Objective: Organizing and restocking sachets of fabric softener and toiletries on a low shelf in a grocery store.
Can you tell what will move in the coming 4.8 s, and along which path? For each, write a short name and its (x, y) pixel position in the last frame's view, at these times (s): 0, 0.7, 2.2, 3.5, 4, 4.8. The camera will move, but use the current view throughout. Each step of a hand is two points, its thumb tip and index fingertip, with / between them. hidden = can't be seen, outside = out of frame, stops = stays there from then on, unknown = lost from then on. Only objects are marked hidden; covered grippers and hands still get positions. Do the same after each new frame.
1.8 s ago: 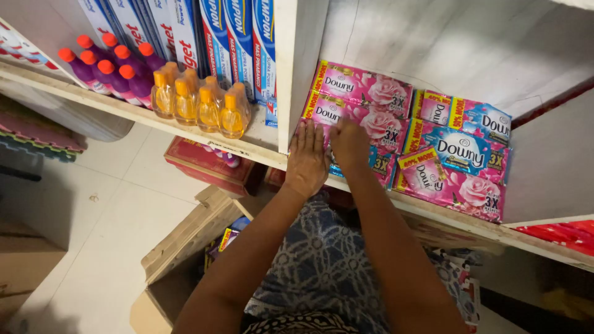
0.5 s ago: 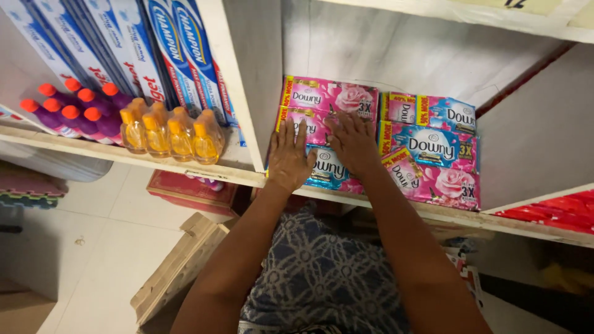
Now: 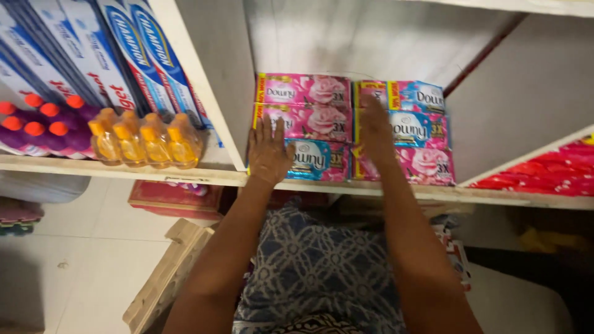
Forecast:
small pink Downy sachet: (364, 161) (376, 159) (296, 175) (315, 188) (310, 192) (293, 151)
left hand: (292, 144)/(278, 117) (272, 140)/(266, 115) (279, 163)/(292, 160) (283, 170)/(292, 175) (296, 194)/(298, 195) (297, 175)/(303, 168)
right hand: (364, 115)/(365, 100) (382, 155)/(394, 147) (289, 216)/(283, 189) (331, 175)/(330, 178) (330, 180)/(326, 183) (292, 132)/(292, 130)

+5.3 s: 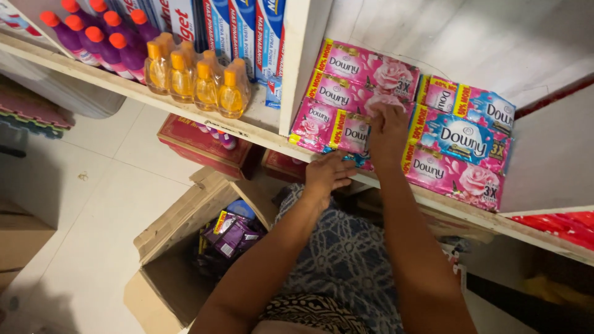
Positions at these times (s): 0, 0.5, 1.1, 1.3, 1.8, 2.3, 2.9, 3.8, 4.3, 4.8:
left hand: (338, 153)/(346, 154) (340, 154)/(342, 157) (323, 130)/(328, 105) (332, 136)/(331, 105) (330, 136)/(329, 110) (354, 100)/(357, 71) (364, 88)/(363, 62) (434, 90)/(428, 88) (424, 82)/(418, 70) (451, 112)/(456, 92)
right hand: (377, 115)/(375, 106) (362, 133)/(359, 116) (357, 132)/(359, 114) (336, 140)/(340, 115) (337, 140)/(340, 116) (381, 116)/(390, 92) (377, 94)/(388, 73) (469, 111)/(497, 96) (466, 110)/(499, 97) (463, 113)/(474, 96)

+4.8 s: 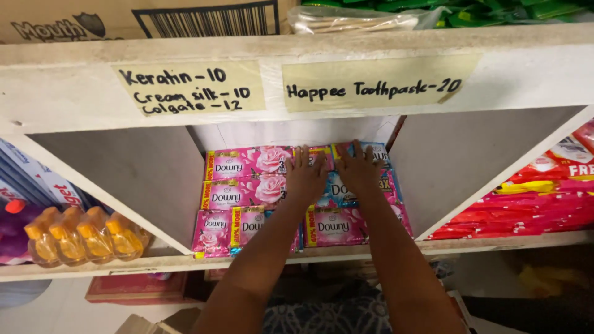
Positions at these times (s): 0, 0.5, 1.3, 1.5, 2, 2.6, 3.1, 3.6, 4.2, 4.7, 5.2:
left hand: (325, 168)/(321, 151) (329, 171)/(325, 152) (309, 197)/(308, 171) (217, 275)/(222, 261) outside (199, 281)/(191, 255) (215, 237)/(219, 214) (229, 249)/(225, 218) (179, 295)/(189, 260) outside outside
right hand: (339, 163)/(341, 147) (342, 161)/(345, 145) (348, 169)/(346, 153) (323, 195)/(321, 194) outside (244, 238)/(237, 221) (248, 249)/(237, 216) (246, 250)/(243, 223) (236, 232)/(228, 215) outside outside

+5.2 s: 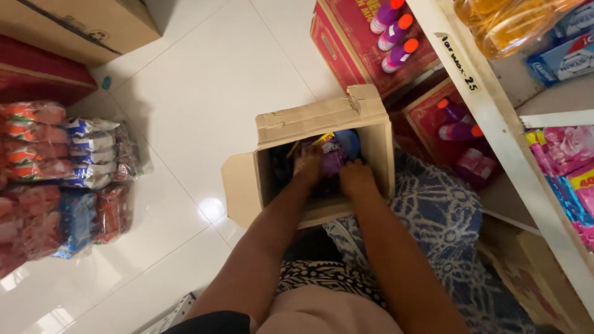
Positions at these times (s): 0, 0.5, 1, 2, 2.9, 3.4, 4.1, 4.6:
purple Downy sachet: hidden hidden (369, 195) outside outside outside outside outside
purple Downy sachet: hidden hidden (488, 198) outside stops
left hand: (321, 164)/(318, 146) (330, 154)/(326, 147) (329, 159)/(332, 162) outside (563, 246)/(586, 253) outside outside/(584, 285) outside
right hand: (346, 178)/(346, 176) (346, 167)/(340, 163) (525, 204)/(527, 192) outside (581, 276)/outside outside outside outside

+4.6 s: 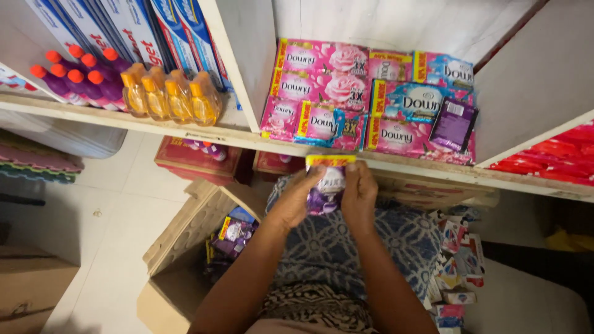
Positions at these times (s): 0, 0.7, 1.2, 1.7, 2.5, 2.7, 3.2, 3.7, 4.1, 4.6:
purple Downy sachet: (328, 184) (328, 181) (397, 178) (378, 141) (350, 127) (348, 126) (348, 118) stops
left hand: (322, 168)/(331, 162) (325, 166)/(332, 171) (344, 152)/(353, 135) (339, 142)/(345, 128) (317, 143)/(324, 123) (322, 144)/(326, 122) (338, 145)/(335, 113) (362, 135)/(361, 102) (375, 138)/(373, 108) (380, 133)/(379, 98)
right hand: (351, 165)/(345, 175) (344, 184)/(342, 190) (412, 182)/(405, 182) (392, 145)/(387, 144) (362, 125)/(371, 118) (362, 124)/(376, 109) (337, 122)/(337, 101) (417, 115)/(422, 97) (447, 134)/(472, 120) (442, 126)/(461, 111)

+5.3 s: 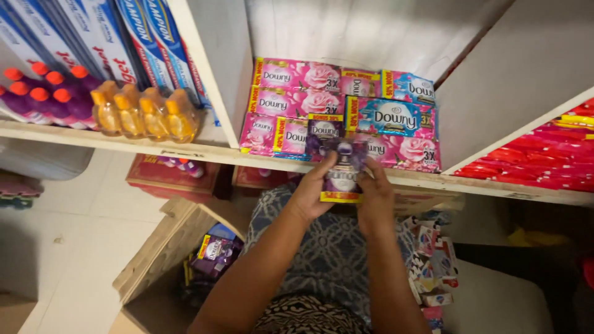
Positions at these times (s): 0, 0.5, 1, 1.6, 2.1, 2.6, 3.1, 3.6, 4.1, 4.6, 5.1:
purple Downy sachet: (343, 171) (319, 171) (320, 165) (329, 173) (325, 160) (300, 163) (362, 128) (360, 88) (358, 91) (361, 88) (374, 82)
left hand: (334, 154)/(351, 156) (291, 178)/(310, 159) (297, 172)/(317, 160) (300, 142)/(335, 157) (297, 146)/(331, 137) (284, 152)/(306, 145) (345, 135)/(336, 107) (349, 87)/(344, 77) (345, 88)/(342, 78) (347, 86)/(347, 75) (357, 77)/(357, 68)
right hand: (362, 176)/(364, 157) (289, 201)/(302, 166) (334, 181)/(334, 155) (347, 162)/(347, 160) (295, 198)/(303, 162) (294, 202)/(303, 171) (374, 136)/(368, 139) (374, 89)/(374, 97) (369, 92)/(373, 93) (373, 93)/(373, 101) (394, 79)/(395, 78)

